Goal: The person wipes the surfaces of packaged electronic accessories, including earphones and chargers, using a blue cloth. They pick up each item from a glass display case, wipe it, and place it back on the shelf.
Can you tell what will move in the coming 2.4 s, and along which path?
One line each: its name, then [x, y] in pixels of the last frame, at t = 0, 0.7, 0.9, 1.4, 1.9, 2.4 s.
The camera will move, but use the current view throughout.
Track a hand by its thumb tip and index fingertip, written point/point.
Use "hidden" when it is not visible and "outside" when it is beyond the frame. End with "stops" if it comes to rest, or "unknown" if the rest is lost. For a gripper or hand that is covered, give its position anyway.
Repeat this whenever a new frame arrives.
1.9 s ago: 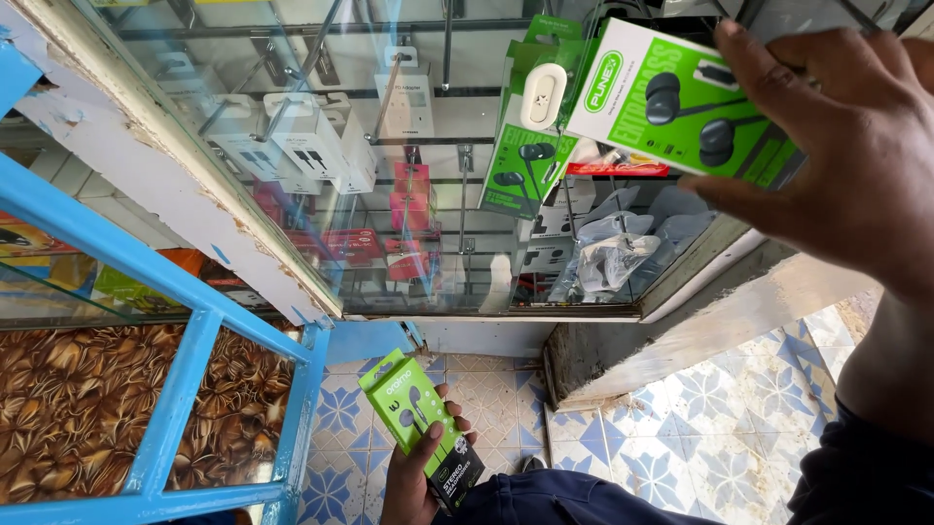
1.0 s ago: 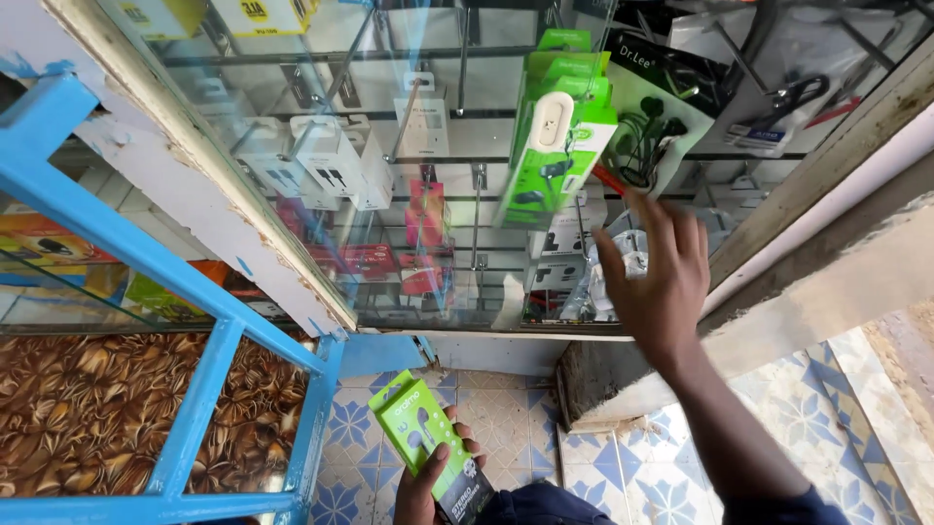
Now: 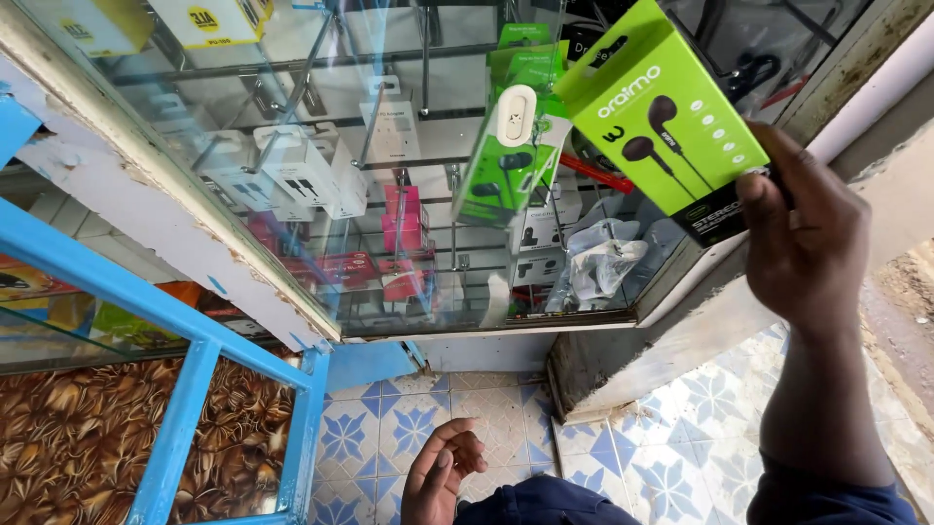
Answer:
lime green Oraimo earphone box: [668, 128] [632, 147] [587, 163] [529, 147] stops
right hand: [742, 180]/[741, 126] [710, 165]/[700, 124] [632, 225]/[632, 199] [534, 243]/[537, 188] [525, 179]/[524, 191] [566, 163]/[550, 129]

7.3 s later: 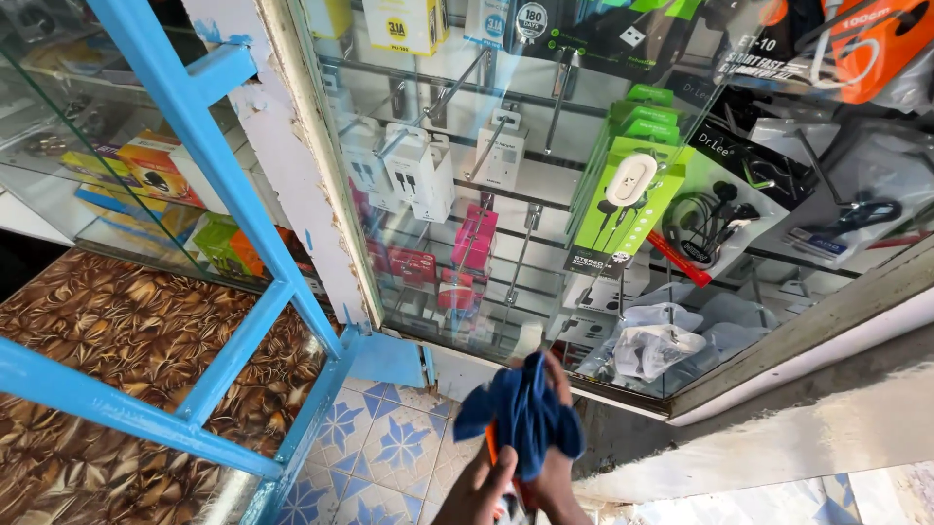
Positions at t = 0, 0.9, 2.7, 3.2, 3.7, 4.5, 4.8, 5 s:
blue cloth: [521, 414] [509, 437] [520, 450] [477, 464] [501, 479] [519, 494] [536, 500] [533, 490]
orange Amaya cable packet: [493, 452] [465, 415] [479, 424] [437, 408] [437, 434] [289, 377] [292, 376] [279, 384]
left hand: [507, 440]/[512, 412] [485, 433]/[481, 391] [469, 431]/[494, 400] [394, 386]/[438, 357] [445, 427]/[402, 401] [292, 369]/[255, 367] [299, 373]/[278, 364] [367, 410]/[363, 386]
right hand: [511, 516]/[503, 471] [509, 441]/[519, 371] [498, 415]/[515, 376] [428, 447]/[442, 416] [456, 481]/[464, 459] [508, 461]/[488, 471] [522, 476]/[506, 480] [521, 488]/[517, 482]

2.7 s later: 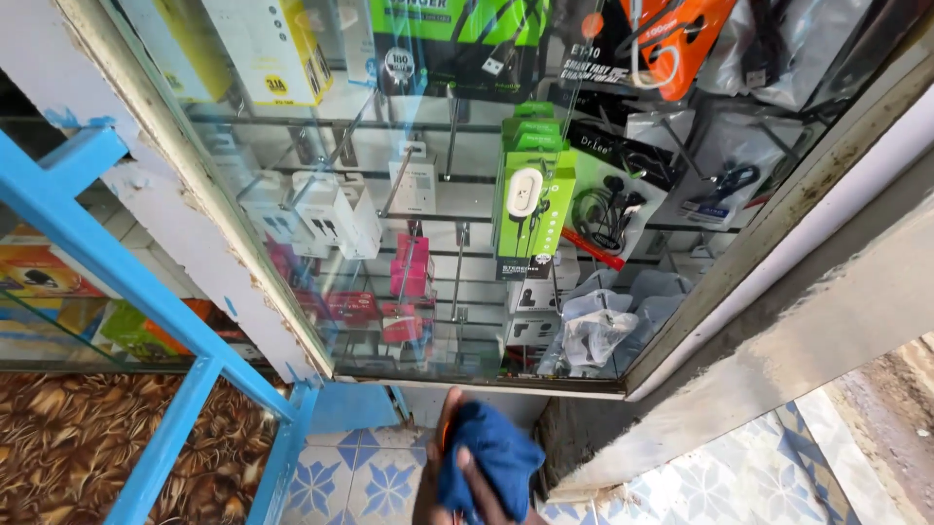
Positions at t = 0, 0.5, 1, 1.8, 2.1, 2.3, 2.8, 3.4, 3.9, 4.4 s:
blue cloth: [493, 459] [456, 485] [480, 493] [502, 502] [519, 504] [515, 495] [494, 479] [488, 462] [457, 489] [435, 484]
orange Amaya cable packet: [445, 445] [402, 439] [409, 465] [240, 447] [243, 444] [228, 457] stops
orange Amaya cable packet: [642, 44] [642, 44] [642, 44] [642, 44] [642, 44] [642, 44] [642, 44] [642, 44] [765, 57] [862, 68]
left hand: [436, 454]/[456, 416] [353, 428]/[394, 387] [415, 456]/[368, 440] [242, 436]/[198, 445] [250, 440]/[226, 436] [330, 460]/[320, 437] [470, 484]/[471, 465] [480, 477]/[475, 445] [451, 480]/[439, 463] [399, 466]/[410, 434]
right hand: [464, 430]/[475, 387] [404, 480]/[412, 445] [436, 508]/[440, 483] [485, 473]/[468, 488] [502, 484]/[488, 492] [503, 496]/[499, 491] [525, 469]/[537, 488] [581, 399]/[557, 377] unknown

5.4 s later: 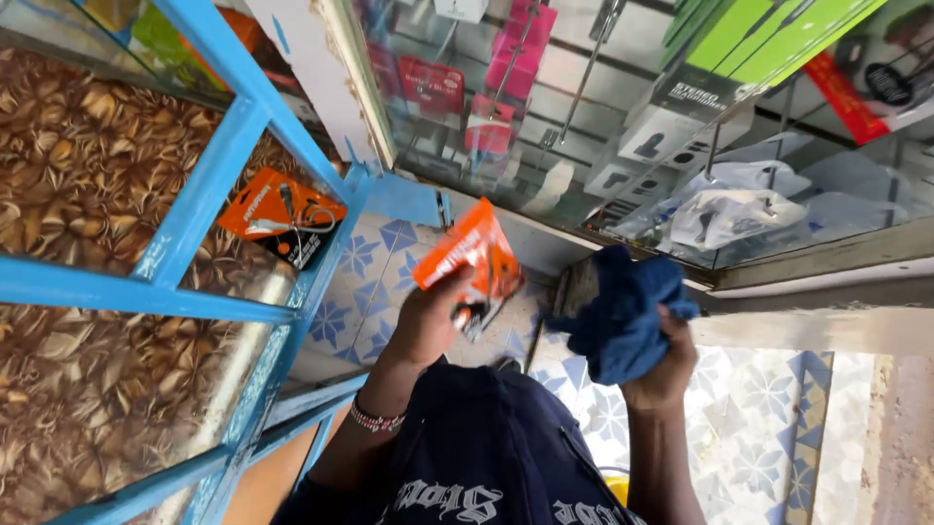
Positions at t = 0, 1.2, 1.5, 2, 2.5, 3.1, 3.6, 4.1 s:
blue cloth: [625, 314] [597, 286] [560, 264] [560, 263] [546, 290] [556, 303] [534, 318] [533, 334]
orange Amaya cable packet: [471, 270] [485, 255] [518, 286] [509, 311] [509, 315] [491, 319] [460, 298] [279, 225]
left hand: [477, 289]/[474, 273] [471, 277]/[491, 234] [533, 267]/[567, 251] [518, 301]/[520, 309] [497, 263]/[482, 215] [476, 294]/[487, 292] [466, 329]/[460, 359] [299, 248]/[348, 253]
right hand: [659, 315]/[642, 296] [573, 339]/[592, 303] [546, 264]/[551, 261] [561, 245]/[564, 252] [520, 317]/[515, 318] [518, 310]/[505, 283] [503, 310]/[508, 309] [535, 313]/[534, 305]

